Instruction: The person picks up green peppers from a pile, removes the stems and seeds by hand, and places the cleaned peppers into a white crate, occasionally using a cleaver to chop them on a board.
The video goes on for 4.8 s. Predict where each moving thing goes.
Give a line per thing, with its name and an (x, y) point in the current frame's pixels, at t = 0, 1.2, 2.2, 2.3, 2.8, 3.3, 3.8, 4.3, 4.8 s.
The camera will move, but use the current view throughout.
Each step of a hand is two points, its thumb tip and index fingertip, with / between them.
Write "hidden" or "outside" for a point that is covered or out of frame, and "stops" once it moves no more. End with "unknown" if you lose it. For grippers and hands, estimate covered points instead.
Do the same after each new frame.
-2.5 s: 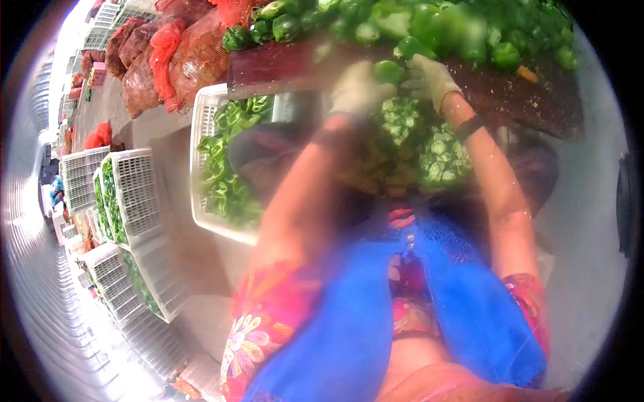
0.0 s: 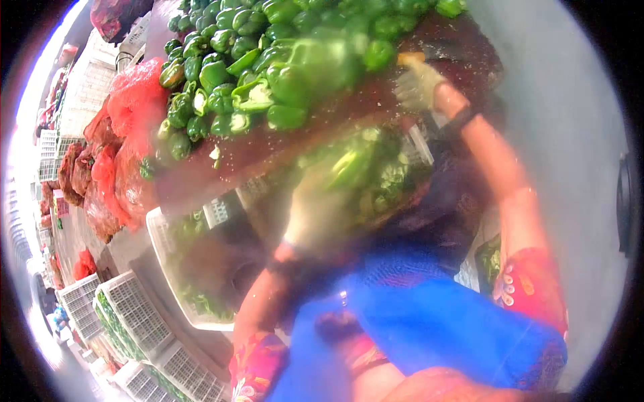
cleaver with orange handle: (435, 55) (435, 76) (285, 198) (280, 199) (270, 222) (301, 227) (267, 282) (260, 294) (268, 280)
green bell pepper: (347, 166) (306, 176) (291, 180) (288, 176) (285, 171) (279, 223) hidden hidden hidden
left hand: (355, 193)/(356, 156) (301, 184)/(313, 163) (304, 177)/(308, 173) (302, 177)/(303, 169) (301, 191)/(297, 181) (293, 240)/(291, 222) (297, 251)/(290, 229) (297, 272)/(288, 261) (294, 263)/(290, 256)
right hand: (397, 56)/(391, 78) (444, 77)/(435, 79) (330, 192)/(314, 173) (325, 191)/(310, 172) (337, 204)/(311, 189) (361, 219)/(346, 203) (343, 245)/(320, 228) (337, 258)/(306, 247) (340, 243)/(310, 231)

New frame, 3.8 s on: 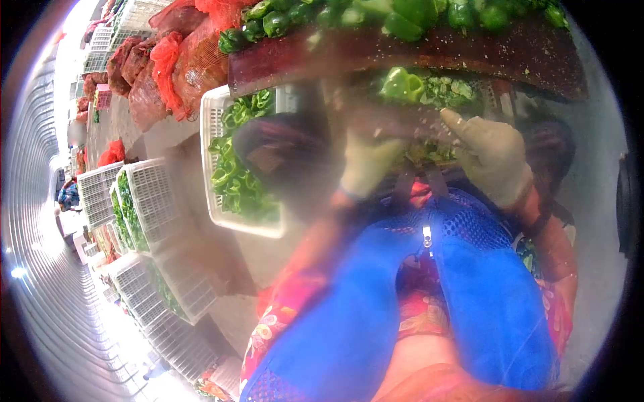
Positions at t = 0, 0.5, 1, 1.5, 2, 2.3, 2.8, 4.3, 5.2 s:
cleaver with orange handle: (397, 122) (379, 139) (386, 134) (461, 73) (475, 72) (489, 50) (486, 52) (539, 51) (532, 42)
green bell pepper: hidden hidden hidden (344, 107) (206, 167) hidden hidden hidden hidden
large split green pepper: (415, 9) (415, 9) (415, 9) (415, 9) (415, 9) (415, 9) (415, 9) (415, 9) outside
left hand: (407, 129)/(404, 106) (408, 144)/(404, 128) (398, 142)/(399, 131) (320, 121)/(341, 97) (192, 185)/(197, 171) (224, 168)/(214, 158) (356, 13)/(349, 10) (378, 22)/(355, 12) (416, 1)/outside
right hand: (460, 136)/(450, 106) (447, 151)/(430, 119) (448, 141)/(430, 111) (467, 118)/(471, 128) (489, 111)/(485, 124) (492, 95)/(488, 98) (488, 86)/(488, 97) (526, 36)/(514, 36) (481, 27)/(470, 36)

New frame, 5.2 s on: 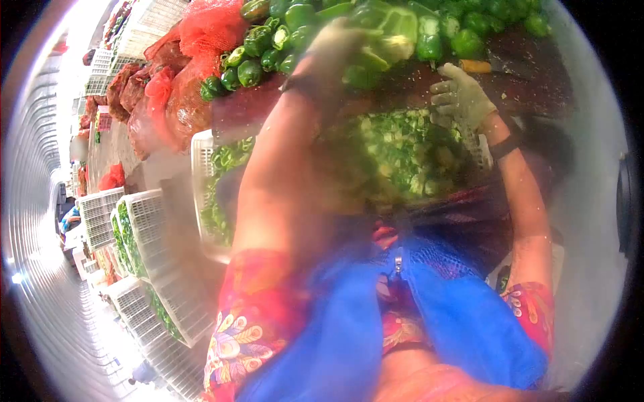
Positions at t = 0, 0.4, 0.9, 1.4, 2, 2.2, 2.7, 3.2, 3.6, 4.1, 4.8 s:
large split green pepper: (387, 36) (386, 46) (299, 51) hidden hidden hidden hidden hidden hidden hidden hidden
green pepper wedge: (360, 77) (360, 77) (360, 77) (360, 77) (370, 79) (378, 83) (396, 91) (414, 101) (444, 65) (470, 47) (418, 49)
green pepper half: hidden hidden (391, 32) (391, 32) (391, 32) (391, 32) (391, 32) (391, 32) (391, 32) (405, 31) (384, 46)
left hand: (375, 44)/(377, 41) (371, 43)/(371, 24) (262, 75)/(257, 44) (270, 106)/(265, 91) (367, 73)/(356, 74) (391, 87)/(380, 80) (389, 93)/(380, 67) (389, 87)/(381, 65) (385, 87)/(385, 70) (402, 31)/(398, 16) (381, 47)/(385, 44)
right hand: (447, 62)/(439, 71) (433, 42)/(418, 52) (438, 27)/(414, 34) (406, 59)/(403, 63) (392, 67)/(390, 71) (387, 78)/(381, 76) (392, 79)/(386, 77) (409, 88)/(394, 79) (448, 62)/(432, 58) (478, 39)/(462, 34) (420, 45)/(410, 42)

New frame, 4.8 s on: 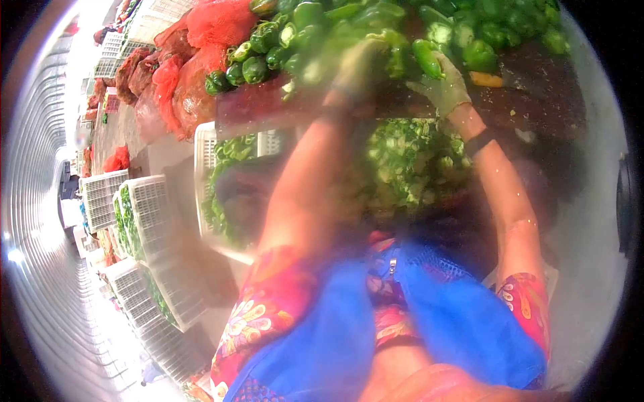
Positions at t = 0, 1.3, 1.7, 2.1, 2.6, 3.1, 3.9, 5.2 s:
green pepper wedge: (428, 58) (473, 42) (204, 72) hidden hidden hidden hidden hidden
green pepper half: (392, 52) (453, 60) (223, 115) hidden hidden hidden hidden hidden
green pepper chunk with core: hidden hidden hidden hidden (384, 92) (421, 90) (412, 79) (406, 81)
left hand: (390, 54)/(394, 51) (376, 73)/(364, 61) (367, 86)/(368, 67) (374, 90)/(379, 77) (370, 87)/(377, 80) (409, 99)/(410, 82) (391, 71)/(394, 65) (396, 89)/(398, 86)
right hand: (430, 54)/(421, 50) (463, 59)/(457, 40) (200, 77)/(202, 83) (175, 140)/(189, 133) (423, 65)/(425, 61) (428, 92)/(421, 74) (435, 63)/(416, 66) (402, 83)/(409, 76)

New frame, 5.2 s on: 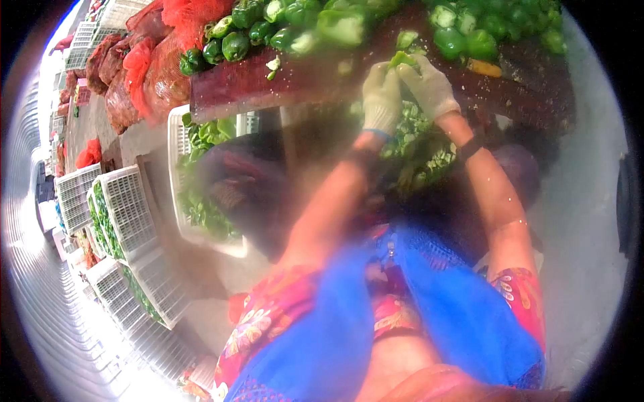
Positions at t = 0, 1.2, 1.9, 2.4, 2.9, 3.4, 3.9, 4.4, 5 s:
dark green pepper piece: hidden hidden hidden hidden (339, 25) (339, 25) (339, 25) (375, 41) (419, 68)
left hand: (394, 69)/(395, 66) (410, 59)/(411, 56) (414, 28)/(400, 19) (406, 40)/(401, 30) (414, 48)/(410, 37) (358, 71)/(352, 61) (196, 98)/(191, 85) (360, 27)/(342, 24) (417, 56)/(421, 49)
right hand: (400, 64)/(406, 57) (410, 71)/(405, 51) (407, 117)/(407, 112) (418, 89)/(418, 88) (433, 68)/(431, 62) (425, 55)/(417, 58) (414, 52)/(402, 57) (437, 43)/(424, 46) (428, 31)/(414, 45)

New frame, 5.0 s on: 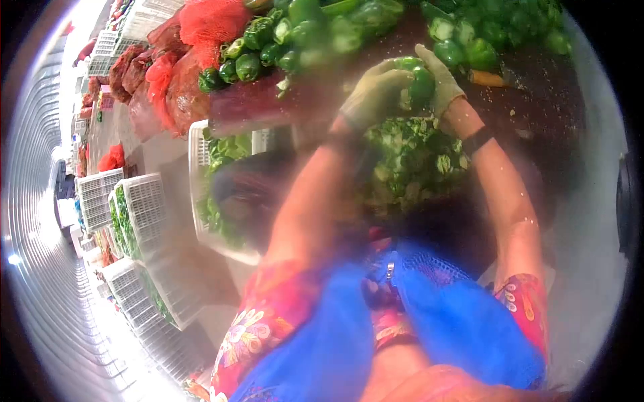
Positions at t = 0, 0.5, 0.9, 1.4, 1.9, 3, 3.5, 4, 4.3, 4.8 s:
dark green pepper piece: (415, 83) (411, 80) (412, 83) (414, 63) (414, 63) hidden hidden hidden hidden hidden
small green pepper piece: hidden hidden hidden hidden hidden (403, 45) (410, 57) (402, 69) (397, 76) (378, 88)
left hand: (410, 73)/(415, 65) (402, 78)/(390, 72) (370, 79)/(374, 67) (339, 45)/(343, 30) (341, 43)/(341, 31) (417, 60)/(403, 51) (420, 95)/(415, 69) (408, 110)/(400, 88) (386, 135)/(375, 121) (310, 66)/(315, 52)
right hand: (422, 46)/(410, 61) (418, 43)/(414, 57) (419, 46)/(424, 52) (416, 30)/(419, 30) (415, 72)/(409, 66) (405, 54)/(399, 42) (415, 48)/(402, 51) (398, 69)/(387, 67) (394, 53)/(388, 51) (368, 62)/(365, 71)

